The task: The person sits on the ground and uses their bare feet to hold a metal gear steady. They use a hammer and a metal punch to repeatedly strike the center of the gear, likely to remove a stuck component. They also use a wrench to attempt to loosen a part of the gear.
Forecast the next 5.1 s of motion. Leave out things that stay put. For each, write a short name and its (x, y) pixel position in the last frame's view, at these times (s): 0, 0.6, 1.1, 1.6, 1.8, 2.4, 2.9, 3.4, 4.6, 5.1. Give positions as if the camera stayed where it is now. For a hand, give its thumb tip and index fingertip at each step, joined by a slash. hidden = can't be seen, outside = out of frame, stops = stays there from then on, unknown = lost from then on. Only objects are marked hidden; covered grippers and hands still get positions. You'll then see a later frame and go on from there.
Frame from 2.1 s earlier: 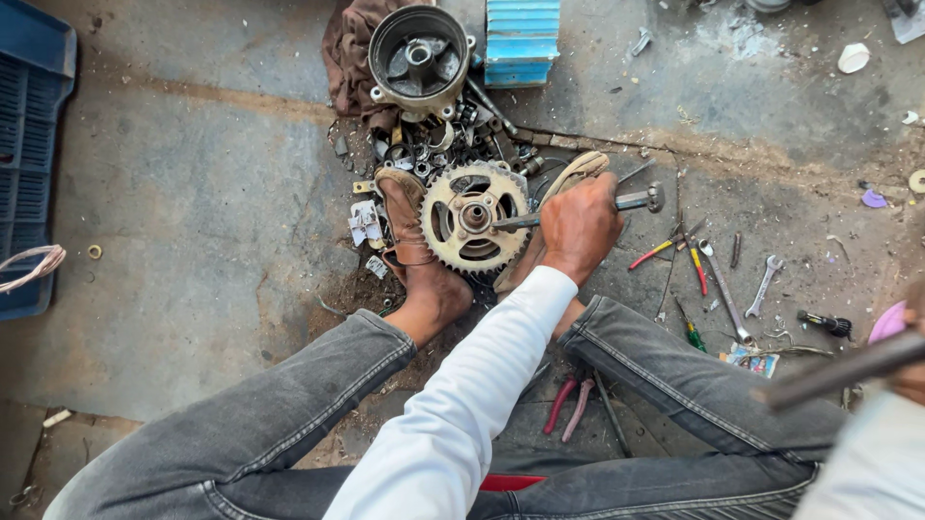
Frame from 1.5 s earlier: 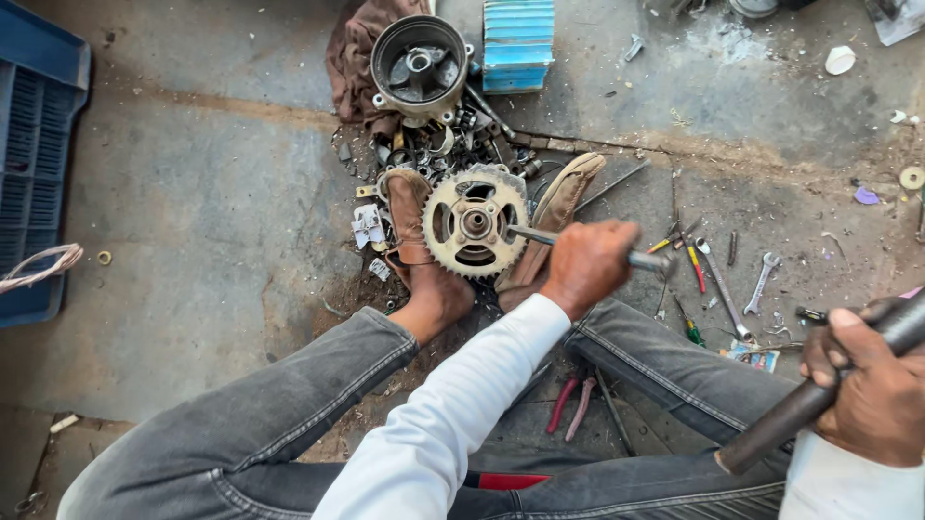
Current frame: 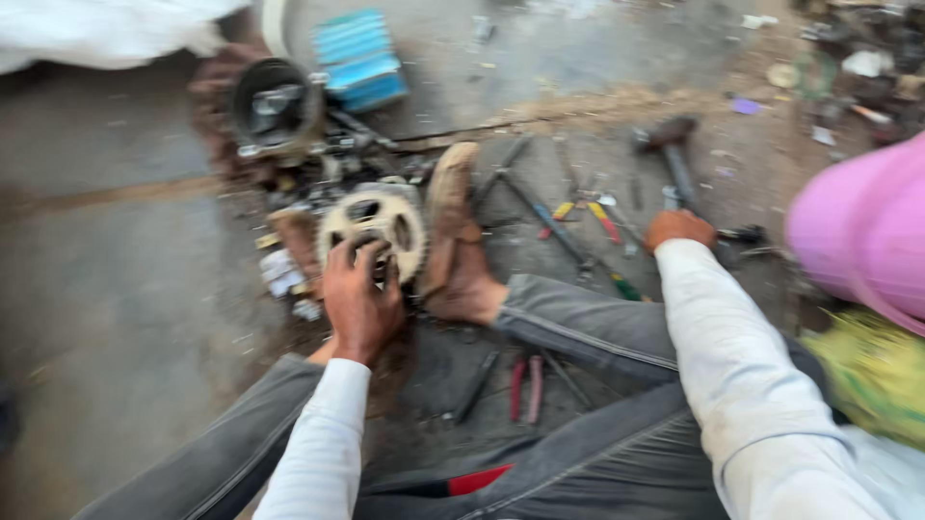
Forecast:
silver open-end wrench: (627, 240) (630, 227) (286, 327) (176, 347) (152, 355) (112, 362) (146, 328) (83, 335) outside (12, 307)
left hand: (393, 262)/(383, 246) (399, 300)/(350, 232) (407, 292)/(353, 231) (390, 275)/(353, 230) (390, 276)/(352, 231) (401, 264)/(366, 225) (373, 231)/(370, 218) (374, 233)/(368, 219) stops
right hand: (662, 227)/(670, 224) (662, 211)/(690, 217) (441, 287)/(436, 278) (428, 275)/(429, 255) (426, 271)/(425, 252) (398, 260)/(406, 249) (403, 255)/(414, 253) (396, 255)/(406, 254) (407, 247)/(407, 236) (404, 237)/(414, 223)

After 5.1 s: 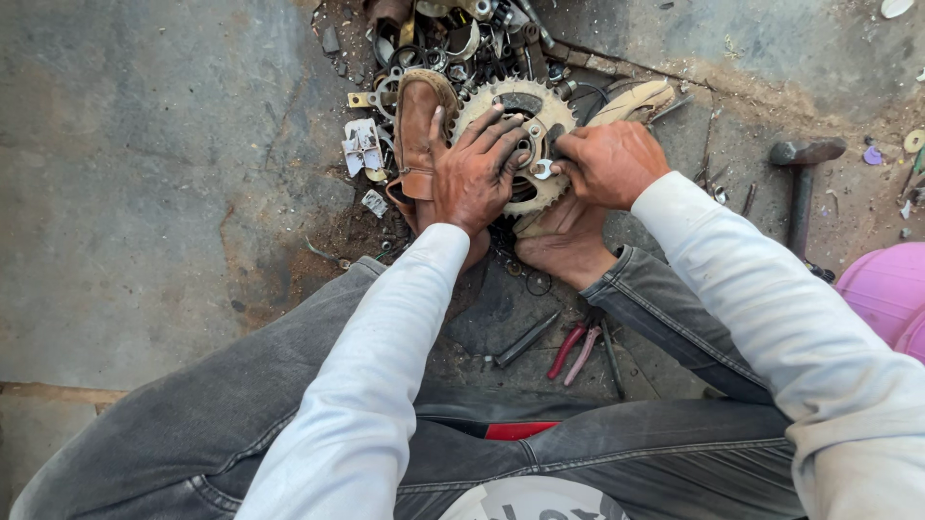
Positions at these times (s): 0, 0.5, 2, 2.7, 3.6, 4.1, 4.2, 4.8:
silver open-end wrench: (569, 168) (562, 161) (570, 170) (565, 169) (564, 157) (564, 162) (574, 165) (541, 200)
left hand: (527, 149)/(525, 131) (525, 146)/(522, 125) (523, 149)/(521, 128) (526, 154)/(521, 129) (554, 204)/(513, 119) (557, 200)/(512, 120) (553, 205)/(510, 124) (515, 226)/(523, 122)
right hand: (555, 166)/(571, 154) (550, 165)/(556, 143) (551, 178)/(551, 156) (558, 171)/(551, 160) (564, 166)/(573, 156) (567, 166)/(577, 159) (555, 174)/(579, 176) (537, 192)/(553, 178)

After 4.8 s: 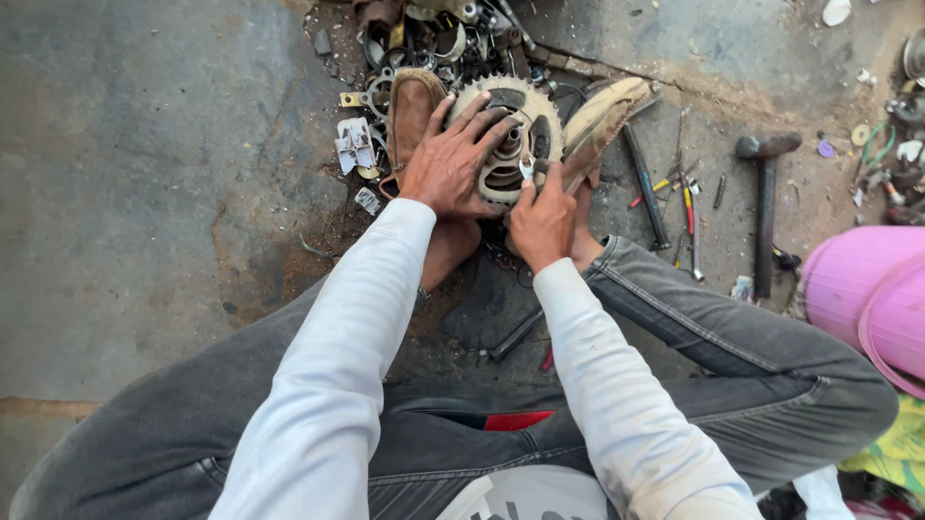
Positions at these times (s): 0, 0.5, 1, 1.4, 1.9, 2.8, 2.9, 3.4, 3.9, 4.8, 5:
left hand: (507, 212)/(514, 112) (517, 188)/(516, 120) (510, 197)/(513, 128) (514, 193)/(509, 126) (507, 198)/(504, 133) (513, 197)/(504, 128) (511, 198)/(504, 129) (507, 191)/(503, 129) (513, 219)/(503, 115) (518, 235)/(521, 200) (518, 228)/(508, 213)
right hand: (527, 180)/(540, 167) (525, 179)/(544, 165) (533, 177)/(546, 166) (528, 179)/(541, 165) (524, 179)/(535, 163) (525, 179)/(533, 158) (523, 179)/(531, 159) (526, 177)/(539, 159) (533, 190)/(557, 180) (526, 197)/(535, 191) (525, 200)/(541, 175)

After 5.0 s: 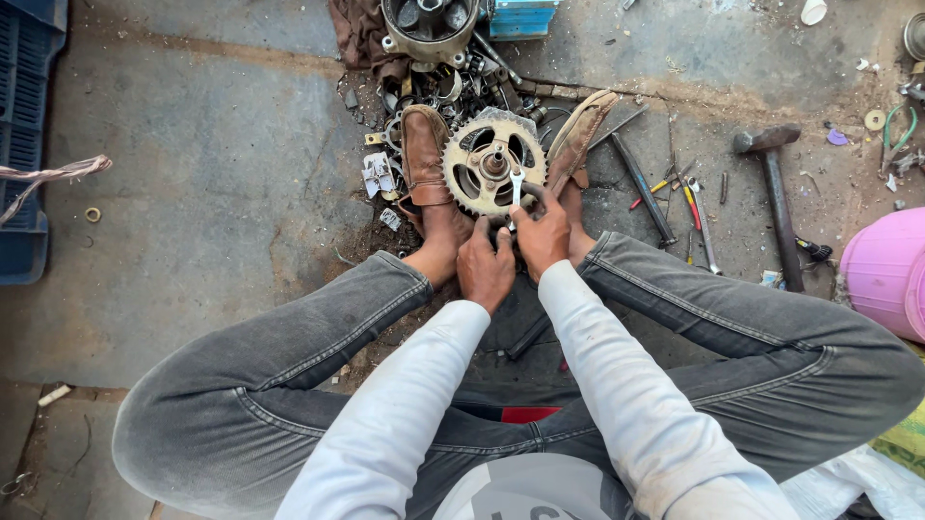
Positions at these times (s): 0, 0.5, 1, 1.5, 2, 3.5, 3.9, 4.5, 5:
dark-handled hammer: (779, 207) (779, 207) (779, 207) (779, 207) (779, 207) (779, 207) (779, 207) (779, 207) (779, 185)
steel chisel punch: (643, 188) (643, 188) (643, 188) (643, 188) (647, 175) (550, 172) (674, 165) (688, 187) (688, 187)
left hand: (506, 230)/(497, 219) (511, 225)/(504, 223) (522, 223)/(518, 222) (508, 229)/(513, 239) (519, 223)/(523, 232) (519, 217)/(531, 228) (520, 221)/(534, 230) (517, 226)/(527, 241) (521, 226)/(519, 245)
right hand: (513, 209)/(524, 186) (519, 200)/(525, 193) (593, 189)/(602, 186) (704, 165)/(730, 171) (656, 199)/(666, 190) (573, 174)/(515, 175) (689, 185)/(705, 175) (709, 214)/(731, 209) (754, 201)/(799, 178)

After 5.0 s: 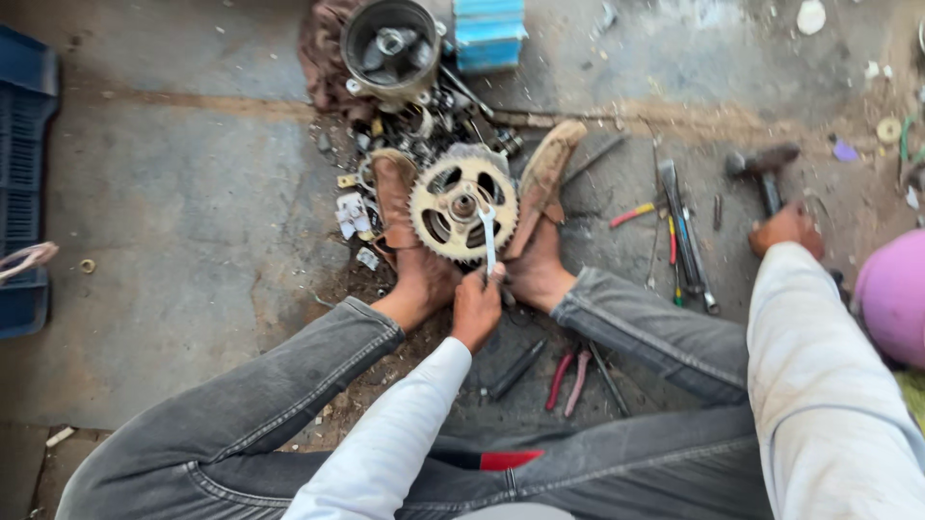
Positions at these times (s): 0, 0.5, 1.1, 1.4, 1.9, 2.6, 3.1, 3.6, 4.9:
toothed metal sprocket gear: (464, 208) (464, 208) (476, 204) (478, 201) (480, 209) stops
dark-handled hammer: (778, 214) (797, 211) (600, 348) (543, 324) (496, 233) (466, 224) (451, 248) (481, 243) (604, 270)
silver open-end wrench: (490, 243) (488, 242) (499, 242) (498, 239) (501, 242) (502, 240) (502, 243) (507, 239) (513, 232)
left hand: (499, 266)/(499, 282) (501, 266)/(492, 273) (503, 210)/(480, 142) (500, 214)/(469, 138) (500, 216)/(467, 144) (502, 218)/(477, 140) (499, 218)/(468, 141) stops
right hand: (753, 228)/(801, 204) (794, 198)/(813, 194) (601, 352)/(598, 310) (547, 341)/(533, 310) (527, 275)/(469, 271) (496, 280)/(440, 288) (479, 283)/(425, 296) (492, 285)/(435, 291) (592, 301)/(535, 282)

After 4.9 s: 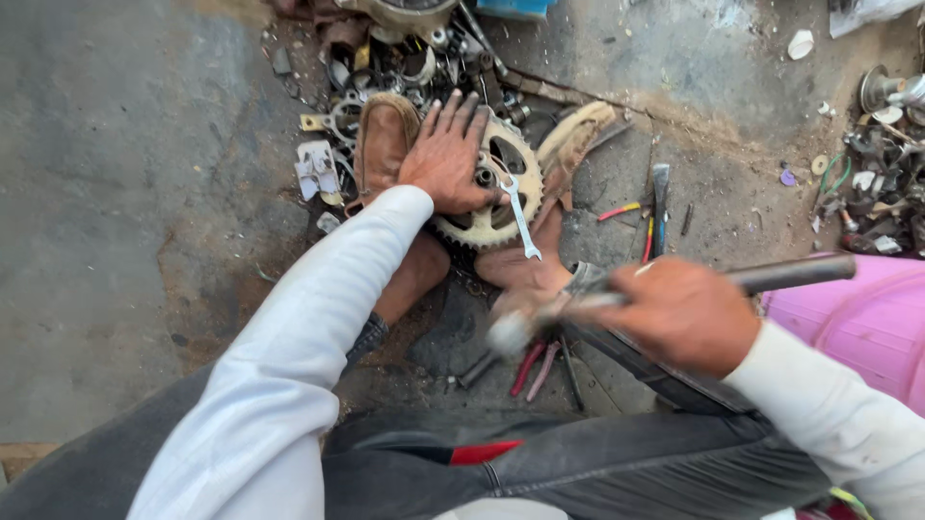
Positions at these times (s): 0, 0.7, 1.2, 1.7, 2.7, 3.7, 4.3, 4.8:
dark-handled hammer: (668, 298) (727, 234) (699, 238) stops
silver open-end wrench: (520, 218) (517, 217) (517, 215) (518, 213) (520, 195) (530, 226) (529, 194) (531, 183)
left hand: (506, 197)/(479, 101) (505, 196)/(476, 97) (509, 198)/(478, 103) (503, 190)/(507, 119) (497, 163)/(499, 128) (490, 163)/(499, 131) stops
right hand: (630, 320)/(575, 294) (714, 232)/(751, 219) (528, 223)/(536, 236) (518, 202)/(529, 186) (505, 195)/(510, 172) (520, 217)/(530, 196) (515, 195)/(517, 173) (517, 188)/(515, 167)

